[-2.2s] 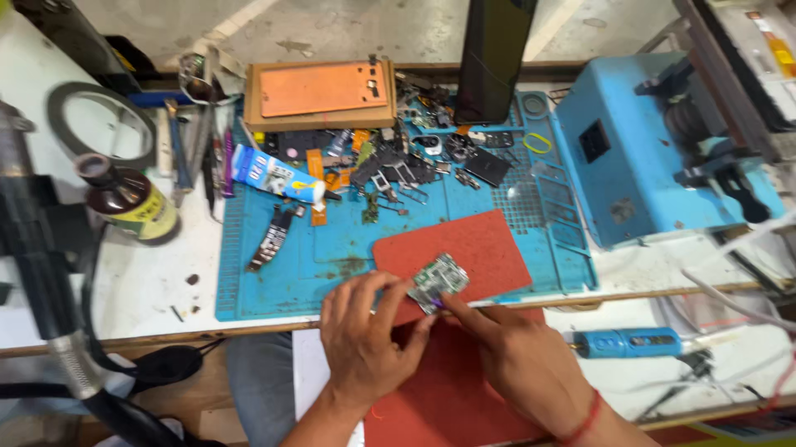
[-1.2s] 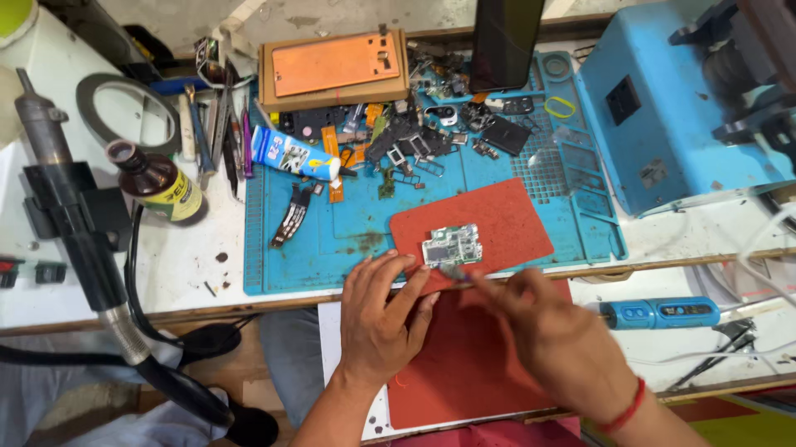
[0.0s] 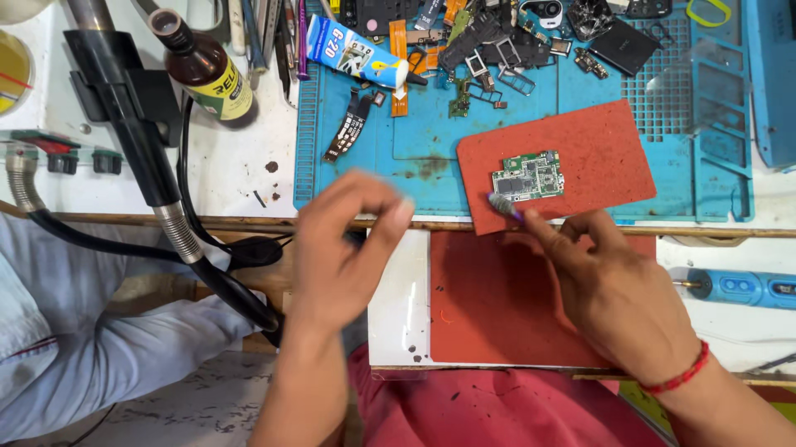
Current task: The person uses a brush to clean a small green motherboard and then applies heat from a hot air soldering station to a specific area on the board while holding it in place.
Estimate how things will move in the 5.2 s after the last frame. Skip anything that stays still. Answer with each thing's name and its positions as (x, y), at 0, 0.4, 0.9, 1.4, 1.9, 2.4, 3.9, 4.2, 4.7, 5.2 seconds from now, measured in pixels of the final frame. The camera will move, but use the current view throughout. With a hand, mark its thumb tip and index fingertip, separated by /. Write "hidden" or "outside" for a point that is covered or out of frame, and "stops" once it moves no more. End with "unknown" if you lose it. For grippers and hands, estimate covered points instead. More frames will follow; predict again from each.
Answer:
purple and teal toothbrush: (547, 232) (550, 227) (575, 218) (582, 219) (604, 196) (593, 192) (568, 234) (563, 233) (583, 203) (569, 181)
clear glass screen sheet: (400, 296) (400, 296) (349, 308) hidden hidden hidden outside stops
left hand: (407, 210)/(397, 206) (355, 305)/(332, 271) (350, 330)/(346, 325) (452, 118)/(430, 65) (504, 221)/(485, 159) (499, 213)/(494, 165) (501, 211)/(486, 182) (498, 211)/(481, 192) (499, 214)/(478, 189) (495, 211)/(480, 173)
right hand: (562, 258)/(535, 211) (570, 255)/(536, 209) (572, 246)/(562, 201) (579, 244)/(570, 199) (571, 247)/(571, 191) (571, 247)/(565, 193) (580, 248)/(556, 187) (566, 244)/(535, 174) (570, 242)/(546, 185) (559, 239)/(540, 166)

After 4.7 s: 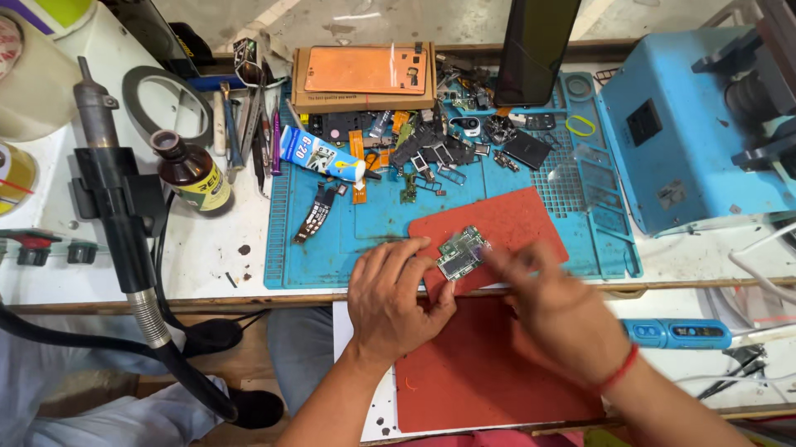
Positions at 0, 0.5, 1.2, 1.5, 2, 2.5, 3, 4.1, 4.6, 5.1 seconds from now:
purple and teal toothbrush: (512, 271) (497, 254) (514, 265) (487, 349) (487, 354) (494, 334) stops
black hot air gun with hose: (119, 211) (119, 211) (119, 211) (119, 211) (125, 214) (401, 359) (369, 430) (353, 264) (350, 269) (346, 274)
left hand: (448, 285)/(429, 266) (445, 283)/(428, 253) (444, 286)/(429, 261) (290, 274)/(280, 256) (97, 267)/(142, 245) (331, 395)/(345, 359) (402, 411)/(407, 372) (390, 256)/(405, 243) (387, 254)/(399, 240) (383, 249)/(396, 241)
right hand: (511, 305)/(484, 259) (500, 302)/(474, 244) (518, 307)/(493, 253) (512, 368)/(477, 327) (488, 380)/(478, 350) (578, 317)/(542, 270) (469, 404)/(463, 372) (481, 262)/(468, 219) (480, 262)/(466, 220) (480, 267)/(463, 225)

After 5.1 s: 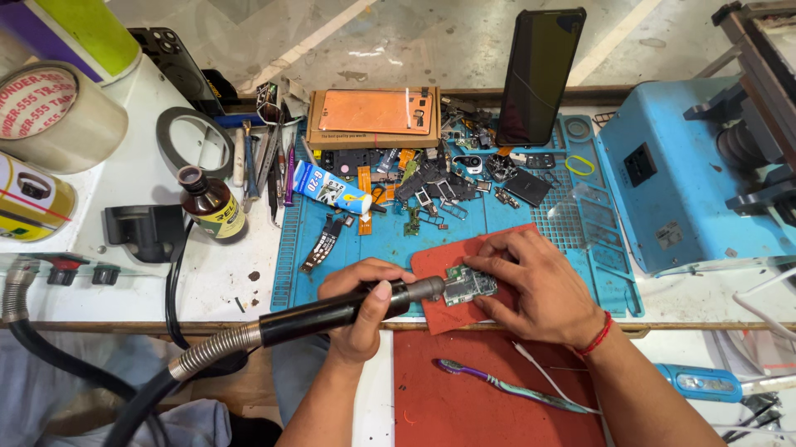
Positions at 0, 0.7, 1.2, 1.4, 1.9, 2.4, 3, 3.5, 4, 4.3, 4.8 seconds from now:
left hand: (384, 286)/(398, 276) (389, 290)/(399, 278) (391, 297)/(400, 285) (383, 290)/(396, 279) (395, 299)/(403, 285) (389, 297)/(401, 284) (387, 284)/(397, 274) (394, 289)/(402, 278) (381, 281)/(395, 275) (399, 300)/(406, 288) (388, 293)/(400, 285)

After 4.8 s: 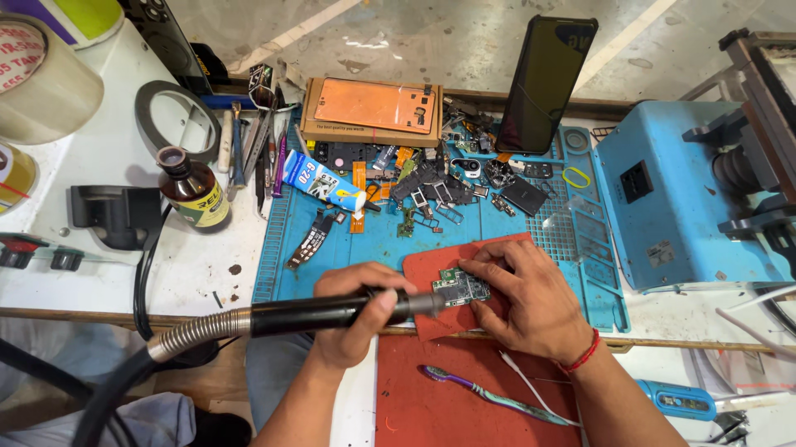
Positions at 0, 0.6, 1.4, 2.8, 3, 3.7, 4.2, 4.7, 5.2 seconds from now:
left hand: (389, 296)/(400, 288) (382, 297)/(397, 287) (396, 302)/(402, 285) (393, 291)/(402, 281) (388, 286)/(396, 275) (384, 288)/(395, 275) (397, 312)/(405, 296) (400, 308)/(406, 293) (385, 296)/(398, 283)
right hand: (480, 308)/(465, 262) (482, 307)/(467, 263) (481, 304)/(467, 261) (476, 302)/(466, 258) (478, 305)/(465, 261) (477, 291)/(467, 271) (471, 306)/(463, 259) (472, 301)/(466, 255) (478, 300)/(467, 256)

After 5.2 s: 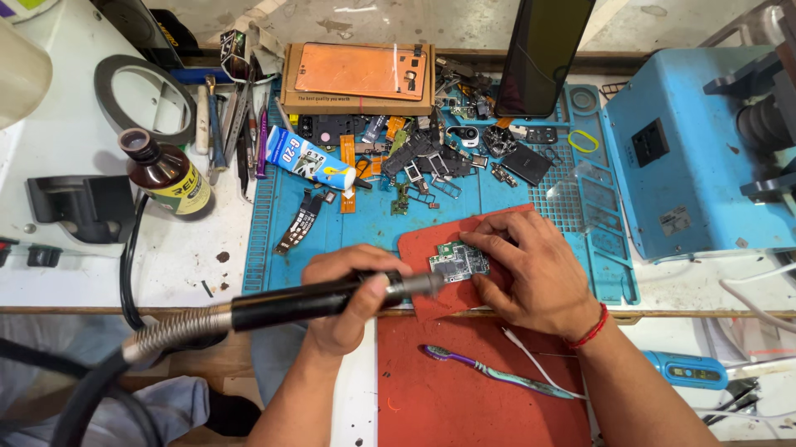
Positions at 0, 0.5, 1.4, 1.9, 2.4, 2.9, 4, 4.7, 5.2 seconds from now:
black hot air gun with hose: (326, 300) (319, 298) (314, 296) (317, 302) (309, 291) (304, 292) (288, 295) (299, 294) (302, 296)
left hand: (380, 282)/(394, 267) (373, 269)/(384, 254) (368, 274)/(378, 259) (380, 275)/(390, 265) (361, 266)/(380, 256) (362, 258)/(376, 252) (362, 273)/(375, 260) (366, 260)/(375, 253) (369, 266)/(376, 253)

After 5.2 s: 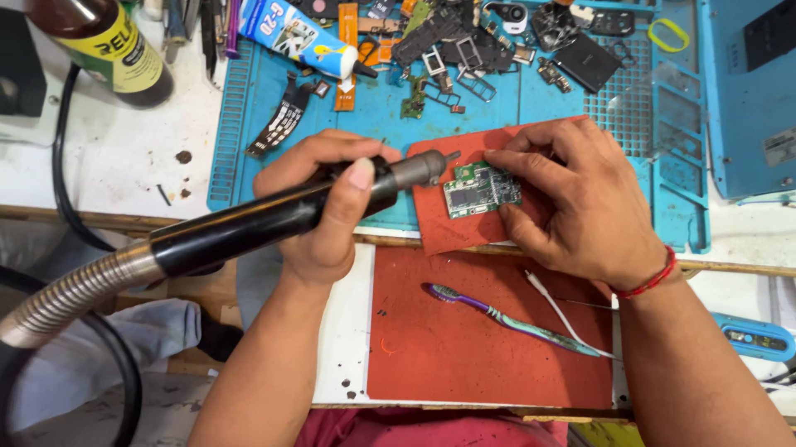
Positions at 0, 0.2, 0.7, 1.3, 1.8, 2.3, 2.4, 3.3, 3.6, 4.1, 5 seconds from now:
black hot air gun with hose: (284, 214) (290, 221) (279, 220) (290, 233) (290, 234) (304, 227) (285, 218) (304, 219) (297, 226) (298, 231) (290, 220)
left hand: (372, 179)/(384, 165) (377, 186)/(389, 178) (370, 188)/(385, 177) (378, 204)/(393, 184) (379, 206)/(393, 191) (396, 207)/(403, 187) (371, 183)/(384, 177) (389, 196)/(400, 177) (378, 205)/(397, 184) (379, 205)/(392, 182) (374, 191)/(389, 175)
right hand: (511, 210)/(494, 157) (510, 211)/(493, 159) (511, 213)/(492, 157) (510, 206)/(495, 156) (518, 203)/(496, 156) (513, 212)/(490, 161) (509, 214)/(491, 162) (508, 209)/(496, 139) (505, 208)/(497, 136) (510, 202)/(497, 148) (510, 217)/(486, 161)

